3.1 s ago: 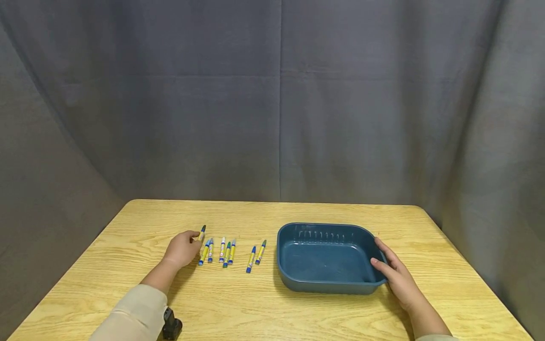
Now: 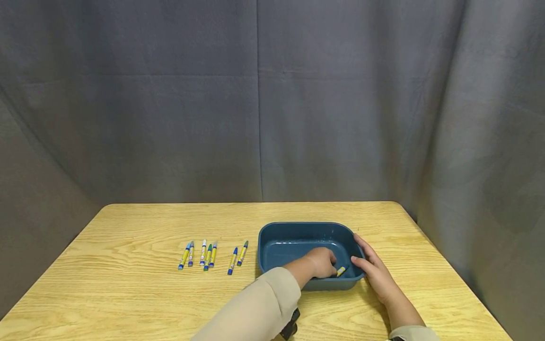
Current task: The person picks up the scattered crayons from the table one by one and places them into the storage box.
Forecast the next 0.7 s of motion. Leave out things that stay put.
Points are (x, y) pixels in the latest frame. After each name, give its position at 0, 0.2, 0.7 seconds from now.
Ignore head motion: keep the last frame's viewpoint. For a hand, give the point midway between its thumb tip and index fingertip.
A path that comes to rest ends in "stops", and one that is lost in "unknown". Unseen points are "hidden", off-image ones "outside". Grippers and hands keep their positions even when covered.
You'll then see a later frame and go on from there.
left hand: (333, 262) (328, 256) (298, 228)

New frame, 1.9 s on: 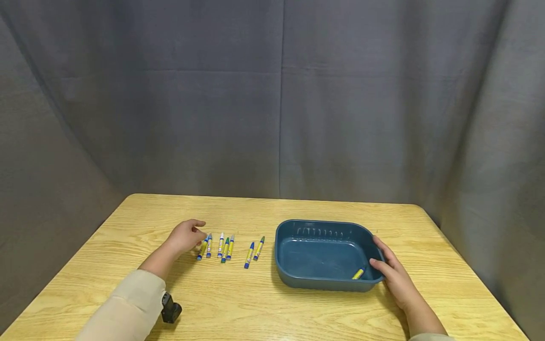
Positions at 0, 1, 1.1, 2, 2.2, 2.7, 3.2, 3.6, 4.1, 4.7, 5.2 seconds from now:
light blue crayon with yellow wrapper: (202, 249) (202, 248) (201, 247) (252, 224) (262, 222) (293, 229) (326, 245) (347, 259) (348, 263) (349, 269) (347, 269)
left hand: (211, 226) (208, 238) (208, 238) (255, 216) (264, 216) (295, 221) (326, 239) (345, 253) unknown

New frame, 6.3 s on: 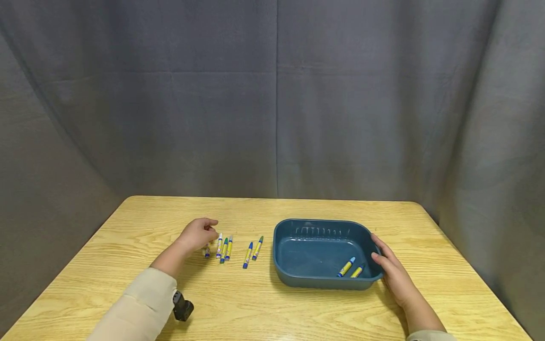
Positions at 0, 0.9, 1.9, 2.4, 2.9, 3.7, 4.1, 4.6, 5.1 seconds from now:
gray crayon with yellow wrapper: (207, 250) (208, 245) (243, 228) (275, 225) (308, 234) (339, 257) (339, 263) stops

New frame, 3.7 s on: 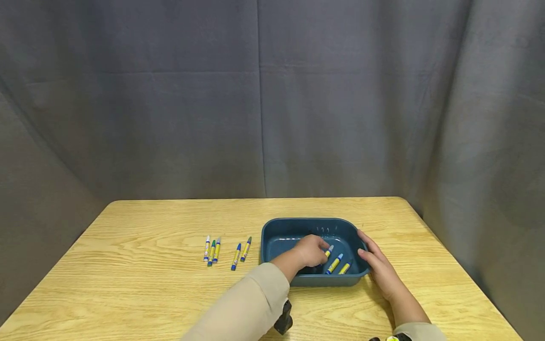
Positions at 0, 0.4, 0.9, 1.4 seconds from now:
left hand: (324, 250) (326, 256) (325, 251) (305, 232)

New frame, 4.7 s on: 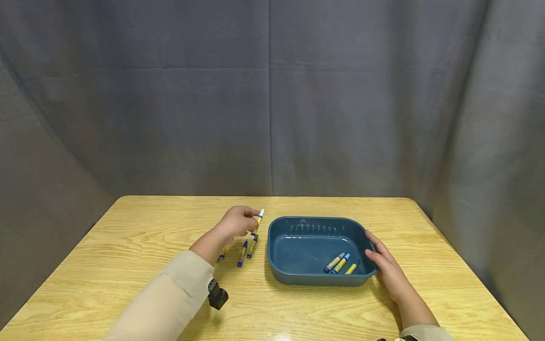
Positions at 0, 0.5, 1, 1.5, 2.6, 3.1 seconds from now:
white crayon with yellow wrapper: (258, 222) (292, 226) (314, 245) (326, 256) (325, 260) (325, 260)
left hand: (260, 217) (292, 222) (315, 240) (326, 251) (312, 234) (273, 219)

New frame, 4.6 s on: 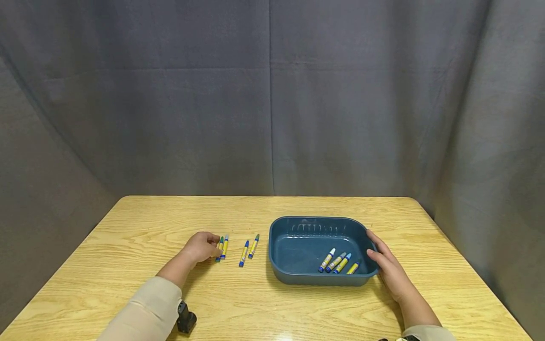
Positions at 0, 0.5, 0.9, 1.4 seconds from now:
green crayon with yellow wrapper: (220, 248) (218, 249) (223, 237) (261, 226)
left hand: (224, 242) (222, 241) (228, 232) (262, 219)

